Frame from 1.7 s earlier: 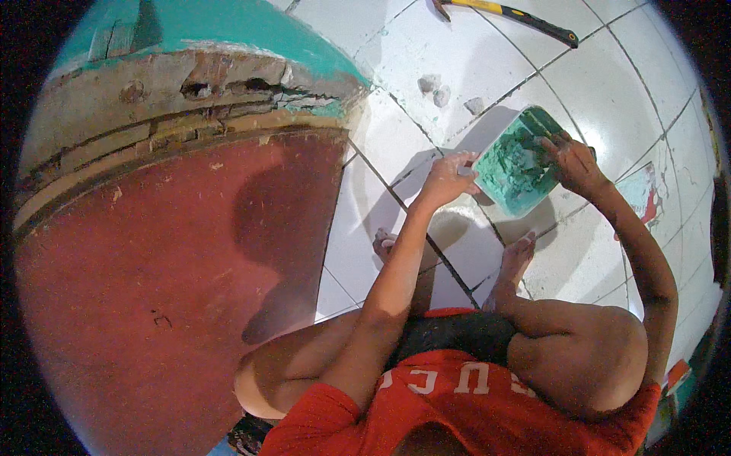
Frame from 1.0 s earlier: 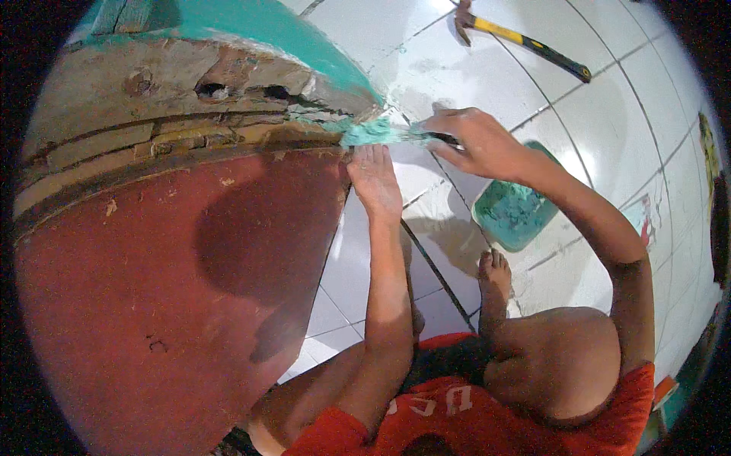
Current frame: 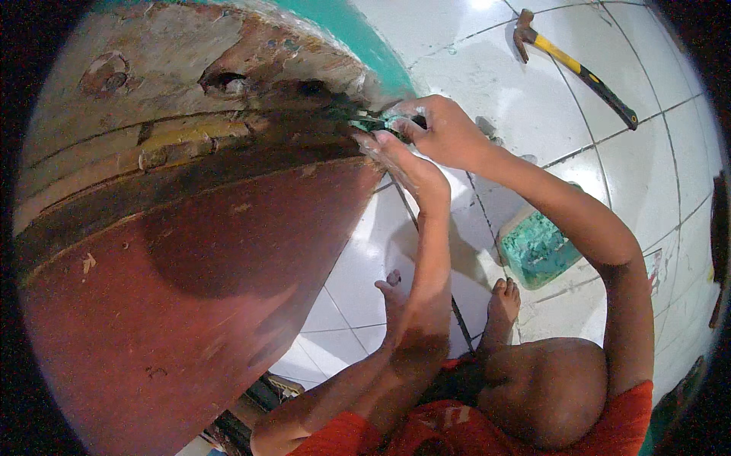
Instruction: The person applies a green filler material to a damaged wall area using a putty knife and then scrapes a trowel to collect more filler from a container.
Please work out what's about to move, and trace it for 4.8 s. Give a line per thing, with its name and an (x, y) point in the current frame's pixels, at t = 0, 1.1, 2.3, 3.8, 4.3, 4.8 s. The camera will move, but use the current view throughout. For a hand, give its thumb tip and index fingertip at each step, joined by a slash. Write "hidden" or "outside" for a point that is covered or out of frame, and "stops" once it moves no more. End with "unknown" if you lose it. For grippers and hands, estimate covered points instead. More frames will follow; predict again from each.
putty knife with black handle: (386, 121) (411, 129) (423, 128) (431, 143) (458, 155) (432, 124)
left hand: (376, 137)/(370, 123) (362, 119)/(383, 110) (382, 115)/(354, 112) (368, 122)/(366, 112) (419, 179)/(393, 158) (427, 167)/(401, 152)
right hand: (401, 126)/(392, 115) (413, 118)/(414, 127) (441, 129)/(439, 130) (441, 140)/(433, 134) (487, 169)/(480, 147) (457, 134)/(441, 119)

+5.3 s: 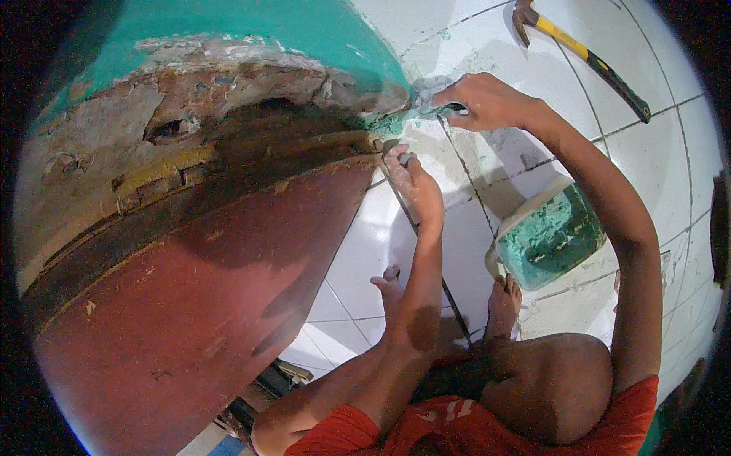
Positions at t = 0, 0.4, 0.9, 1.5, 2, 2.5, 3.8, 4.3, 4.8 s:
putty knife with black handle: (423, 109) (424, 112) (482, 124) (455, 122) (449, 121) (522, 159) (651, 294) (661, 294) (598, 222)
wide red plastic scraper: (663, 274) (663, 274) (663, 274) (663, 274) (663, 274) (663, 274) (643, 277) (638, 275) (552, 250)
left hand: (416, 158)/(409, 150) (419, 159)/(418, 150) (426, 162)/(428, 151) (411, 152)/(410, 142) (417, 156)/(411, 141) (429, 182)/(421, 169) (626, 275)/(632, 247) (622, 220)/(623, 208) (482, 224)/(509, 192)
right hand: (455, 117)/(436, 100) (453, 125)/(433, 105) (499, 122)/(491, 108) (468, 118)/(464, 109) (461, 126)/(455, 113) (546, 171)/(544, 148) (647, 303)/(643, 293) (655, 310)/(655, 291) (605, 248)/(599, 235)

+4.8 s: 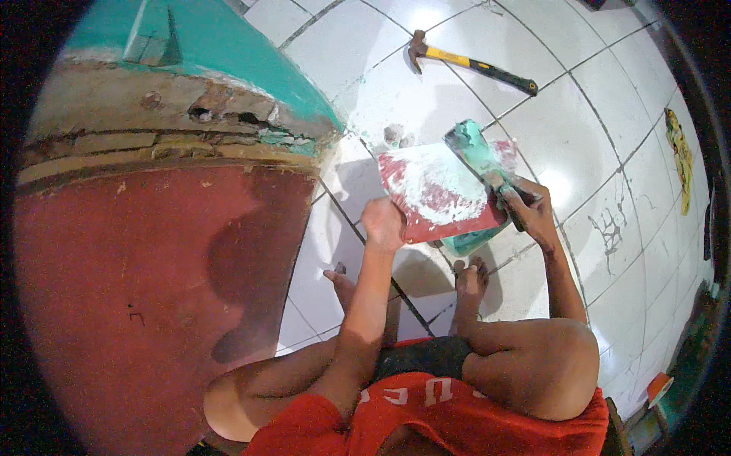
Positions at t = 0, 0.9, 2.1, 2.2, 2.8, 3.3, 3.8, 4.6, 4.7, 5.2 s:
putty knife with black handle: (490, 173) (469, 152) (464, 163) (472, 167) (475, 163) (481, 145) (459, 117) stops
wide red plastic scraper: (440, 190) (394, 150) (391, 165) (394, 166) (390, 168) (358, 189) (343, 233) stops
left hand: (389, 195)/(408, 171) (377, 165)/(372, 149) (365, 175)/(359, 151) (365, 175)/(359, 151) (363, 179)/(354, 159) (333, 207)/(322, 186) (321, 251)/(317, 238) stops
right hand: (507, 192)/(501, 187) (491, 175)/(483, 158) (485, 163)/(477, 159) (492, 166)/(484, 164) (496, 160)/(489, 160) (496, 145)/(490, 142) (416, 121)/(410, 111) (329, 161)/(323, 151) (330, 160)/(325, 151) (333, 151)/(329, 143)

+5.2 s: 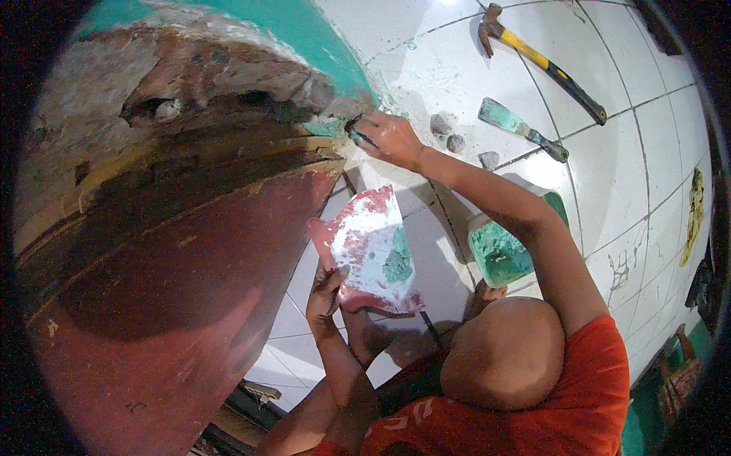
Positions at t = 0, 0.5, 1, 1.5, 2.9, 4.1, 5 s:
putty knife with black handle: (523, 129) (523, 129) (523, 129) (523, 129) (523, 129) (480, 154) (484, 275)
wide red plastic scraper: (368, 251) (367, 251) (367, 246) (370, 244) (372, 241) (387, 221) (375, 246)
small grey stone: (440, 123) (440, 123) (440, 123) (440, 123) (390, 110) hidden hidden
left hand: (345, 271)/(332, 243) (343, 274)/(329, 246) (341, 273)/(328, 246) (346, 268)/(334, 239) (351, 265)/(343, 237) (357, 244)/(362, 214) (348, 279)/(355, 232)
right hand: (361, 141)/(356, 129) (401, 130)/(394, 119) (421, 121)/(417, 108) (462, 170)/(452, 163) (399, 120)/(403, 115) (509, 211)/(508, 180) (470, 362)/(474, 357)

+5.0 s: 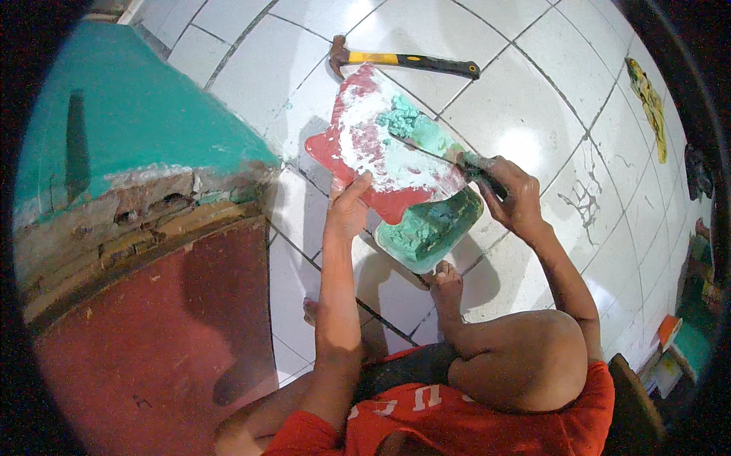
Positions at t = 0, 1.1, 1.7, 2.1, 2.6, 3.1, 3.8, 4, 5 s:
putty knife with black handle: (457, 157) (496, 123) (496, 95) (486, 143) (476, 145) (495, 141) (501, 147) (484, 137) (485, 142)
wide red plastic scraper: (379, 146) (389, 133) (419, 180) (416, 167) (408, 163) (404, 154) (401, 142) (407, 152) (409, 150)
left hand: (370, 178)/(362, 150) (363, 154)/(357, 134) (388, 173)/(384, 148) (382, 164)/(374, 140) (378, 165)/(372, 144) (375, 164)/(370, 139) (389, 168)/(374, 147) (386, 172)/(370, 152) (392, 160)/(379, 139)
right hand: (483, 181)/(480, 164) (535, 138)/(521, 125) (535, 110)/(525, 94) (521, 154)/(507, 136) (516, 156)/(507, 139) (527, 152)/(523, 140) (530, 150)/(519, 150) (518, 134)/(504, 131) (532, 152)/(516, 136)

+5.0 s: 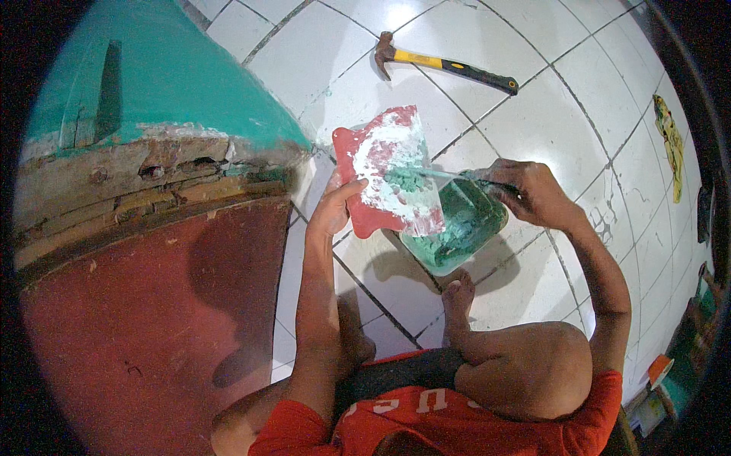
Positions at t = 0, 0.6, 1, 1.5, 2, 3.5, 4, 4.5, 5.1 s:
putty knife with black handle: (457, 177) (449, 178) (481, 172) (468, 158) (476, 180) (482, 216) (476, 227) (461, 244) (485, 228)
wide red plastic scraper: (386, 173) (388, 176) (379, 168) (390, 174) (390, 177) (425, 213) (420, 216) (423, 216) (382, 204)
left hand: (364, 182)/(362, 159) (364, 179)/(364, 157) (361, 184)/(356, 159) (359, 184)/(363, 168) (361, 187)/(366, 170) (398, 213)/(409, 208) (399, 217)/(408, 210) (400, 218)/(408, 210) (362, 212)/(365, 201)
right hand: (500, 195)/(484, 176) (488, 191)/(472, 176) (510, 175)/(506, 170) (501, 174)/(486, 157) (514, 204)/(498, 189) (496, 211)/(498, 210) (487, 220)/(491, 217) (475, 238)/(472, 230) (504, 231)/(500, 217)

